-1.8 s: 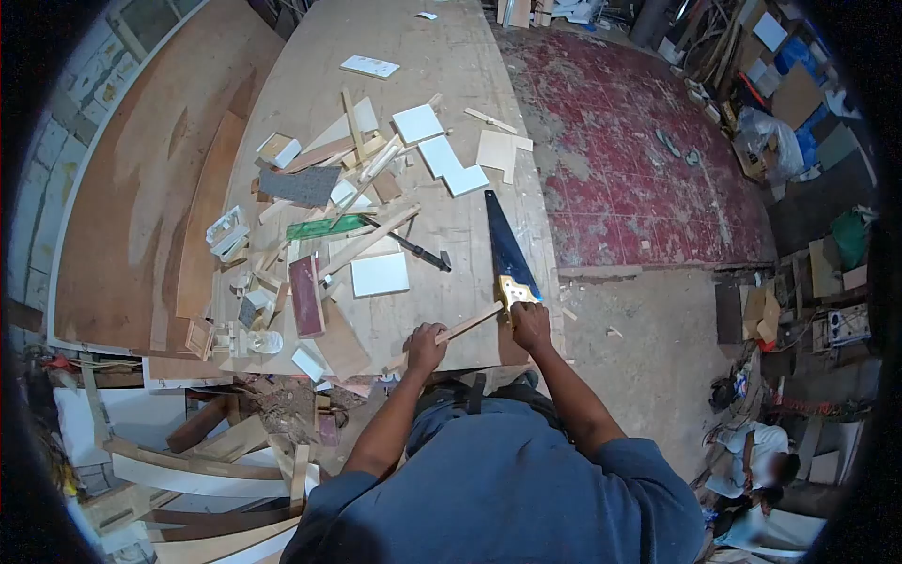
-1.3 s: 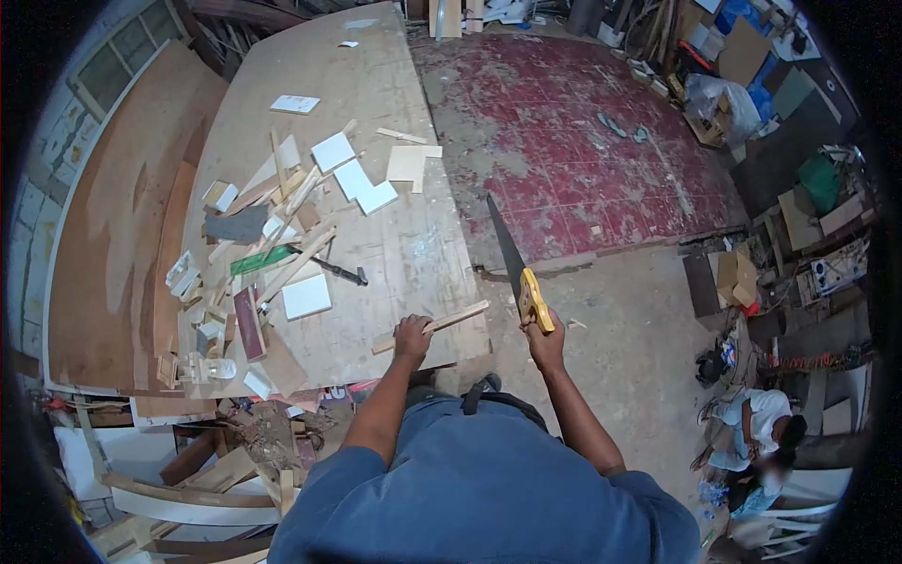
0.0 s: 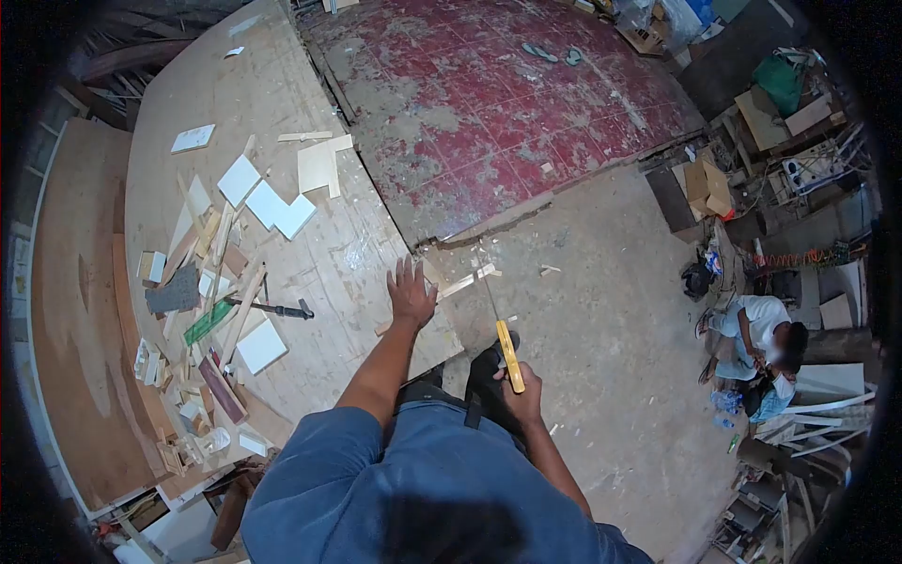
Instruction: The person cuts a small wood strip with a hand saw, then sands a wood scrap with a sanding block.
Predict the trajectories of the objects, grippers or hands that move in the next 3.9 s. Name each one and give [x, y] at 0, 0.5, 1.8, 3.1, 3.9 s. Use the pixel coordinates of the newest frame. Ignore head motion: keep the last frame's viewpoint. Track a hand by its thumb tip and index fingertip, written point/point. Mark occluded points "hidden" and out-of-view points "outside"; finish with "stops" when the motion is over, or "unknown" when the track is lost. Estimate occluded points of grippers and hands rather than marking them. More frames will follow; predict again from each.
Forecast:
hand saw with yellow handle: [500, 324] [476, 325] [531, 308] [522, 314] [465, 355]
right hand: [507, 378]/[506, 374] [490, 374]/[488, 368] [534, 352]/[540, 360] [524, 360]/[531, 368] [481, 404]/[490, 409]

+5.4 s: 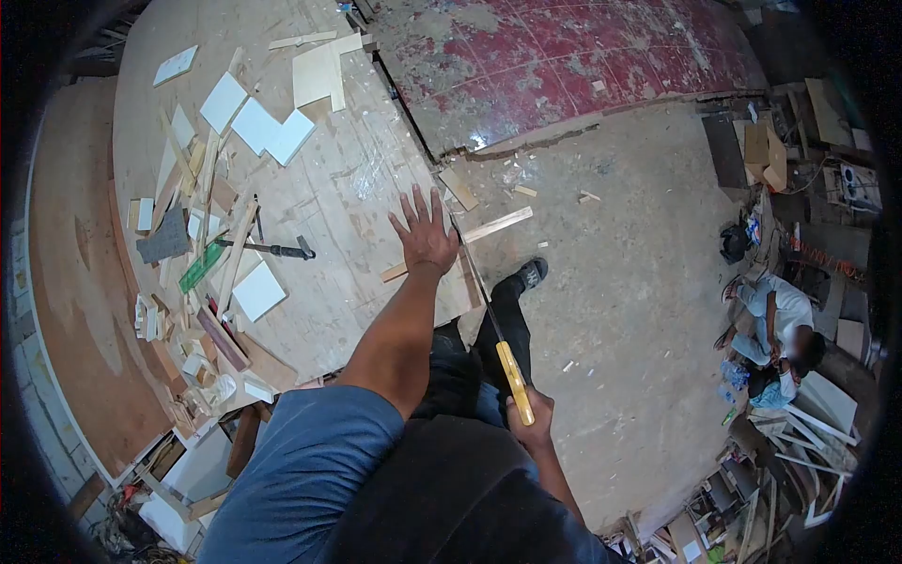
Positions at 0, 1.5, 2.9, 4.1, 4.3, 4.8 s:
hand saw with yellow handle: [496, 330] [498, 340] [476, 280] [480, 304] stops
right hand: [509, 398]/[516, 400] [509, 411]/[518, 410] [491, 339]/[495, 334] [486, 373]/[498, 379] [489, 379]/[497, 379] [497, 380]/[503, 383]

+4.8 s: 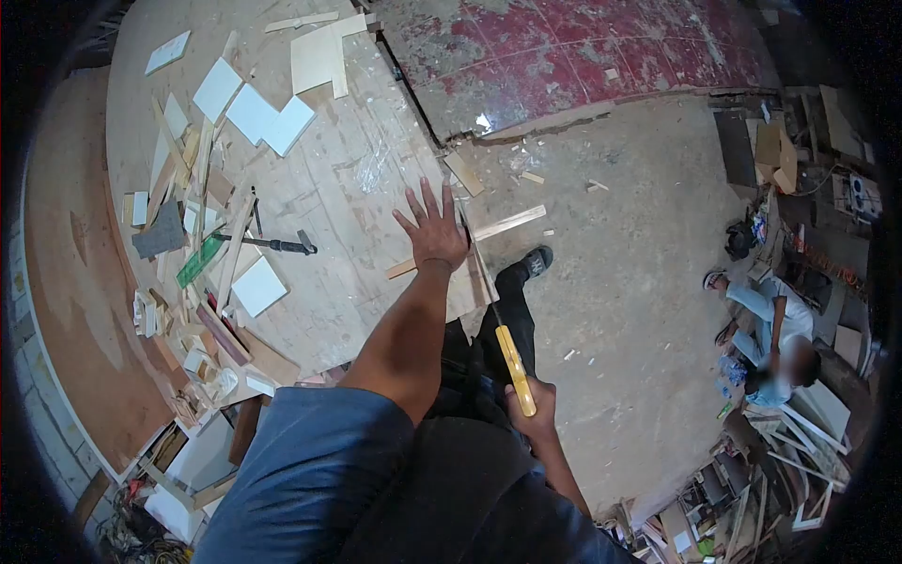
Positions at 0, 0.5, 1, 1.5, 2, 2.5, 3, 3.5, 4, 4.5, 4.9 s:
hand saw with yellow handle: [496, 313] [495, 315] [494, 312] [485, 279] [492, 297] [502, 307] [509, 312] [505, 333] [501, 330] [505, 328] [508, 321]
right hand: [506, 388]/[512, 390] [500, 395]/[505, 394] [503, 387]/[510, 395] [492, 348]/[499, 350] [500, 371]/[506, 376] [512, 390]/[518, 391] [519, 394]/[524, 398] [511, 406]/[517, 412] [506, 413]/[517, 417] [511, 414]/[523, 419] [515, 392]/[526, 404]

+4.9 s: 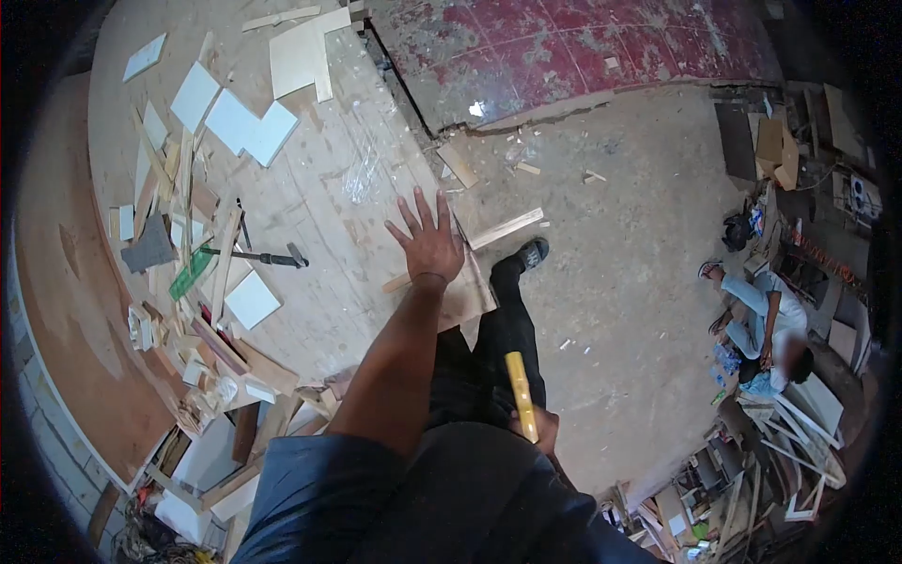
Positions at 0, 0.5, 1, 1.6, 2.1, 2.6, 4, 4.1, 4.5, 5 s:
hand saw with yellow handle: [506, 338] [487, 338] [509, 329] [504, 332] [497, 332] [484, 302] [487, 294] [498, 315] [492, 297] [502, 318]
right hand: [512, 410]/[523, 420] [503, 419]/[511, 420] [509, 415]/[517, 410] [514, 413]/[519, 414] [511, 412]/[515, 412] [498, 374]/[502, 374] [491, 365]/[497, 367] [502, 386]/[509, 390] [490, 369]/[496, 371] [501, 380]/[512, 382]

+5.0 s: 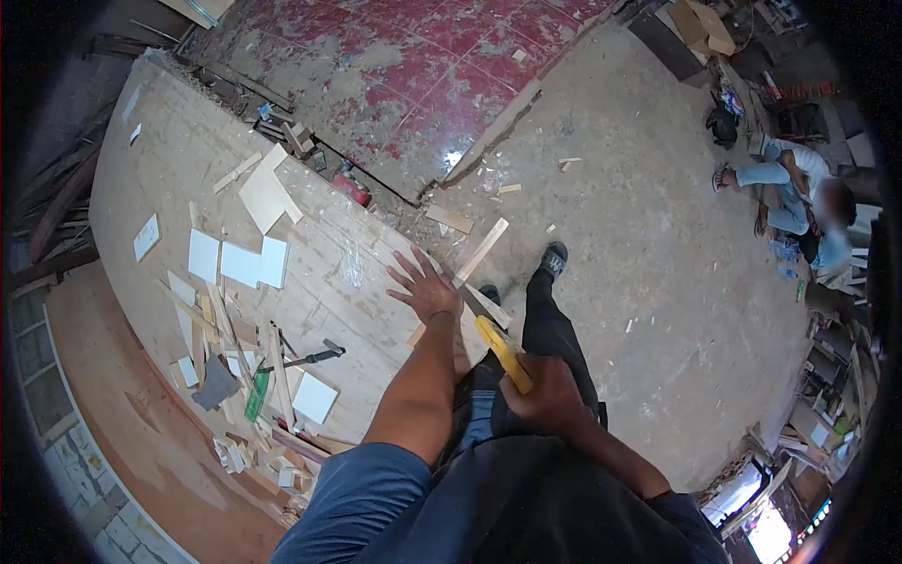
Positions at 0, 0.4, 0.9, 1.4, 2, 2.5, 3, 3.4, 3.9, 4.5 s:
hand saw with yellow handle: [481, 319] [484, 322] [481, 334] [491, 346] [487, 342] [389, 455] [364, 432] [374, 336] [325, 328] [319, 323]
thin pale wood strip: [458, 280] [457, 281] [464, 288] [465, 287] [395, 254] [251, 420] [295, 494] [326, 502] [336, 498] [354, 471]
slim black saw-like tool: [309, 360] [309, 360] [309, 360] [309, 360] [309, 360] [309, 360] [309, 360] [309, 360] [309, 360] [338, 366]
long wooden scrap stick: [279, 376] [279, 376] [279, 376] [279, 376] [279, 376] [279, 376] [279, 376] [279, 376] [279, 376] [301, 392]
right hand: [505, 371]/[518, 370] [504, 376]/[515, 375] [502, 378]/[512, 373] [509, 383]/[519, 379] [559, 386]/[558, 375] [552, 427]/[552, 419] [487, 423]/[488, 411] [450, 357]/[446, 341] [369, 356]/[361, 342] [358, 376]/[352, 363]

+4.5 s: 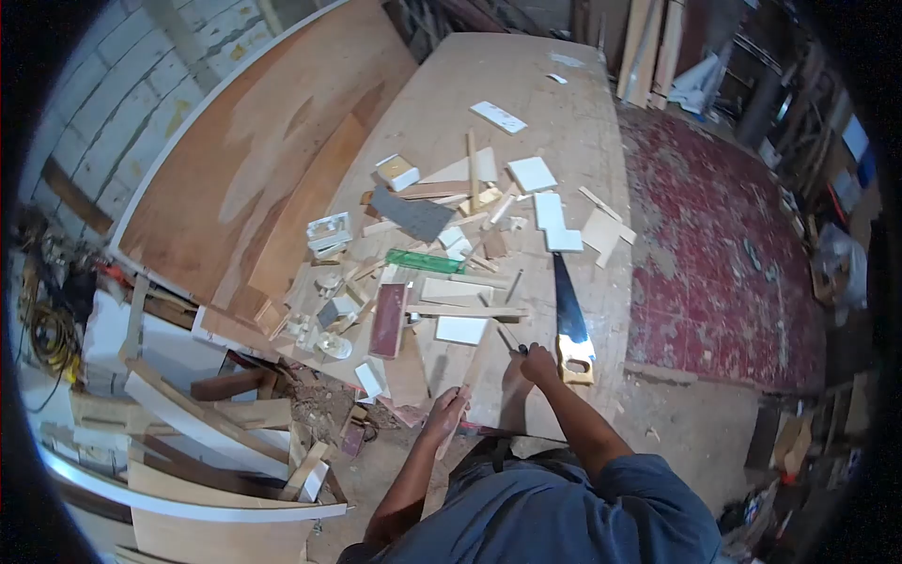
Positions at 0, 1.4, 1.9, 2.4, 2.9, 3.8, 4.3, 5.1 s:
thin pale wood strip: [467, 386] [533, 422] [582, 419] [611, 406] [621, 404] stops
slim black saw-like tool: [509, 338] [658, 300] [676, 421] [673, 458] [638, 430] [630, 423] [637, 420] [615, 410]
long wooden scrap stick: [468, 310] [471, 331] stops
left hand: [467, 393]/[470, 403] [540, 426]/[533, 428] [575, 427]/[574, 414] [603, 409]/[610, 397] [616, 404]/[620, 397] [621, 396]/[622, 384] [619, 390]/[623, 363] [619, 388]/[624, 362]
right hand: [526, 359]/[532, 350] [651, 339]/[654, 336] [669, 444]/[666, 441] [665, 478]/[665, 473] [631, 465]/[644, 446] [629, 460]/[638, 440] [644, 439]/[642, 434] [621, 418]/[618, 423]

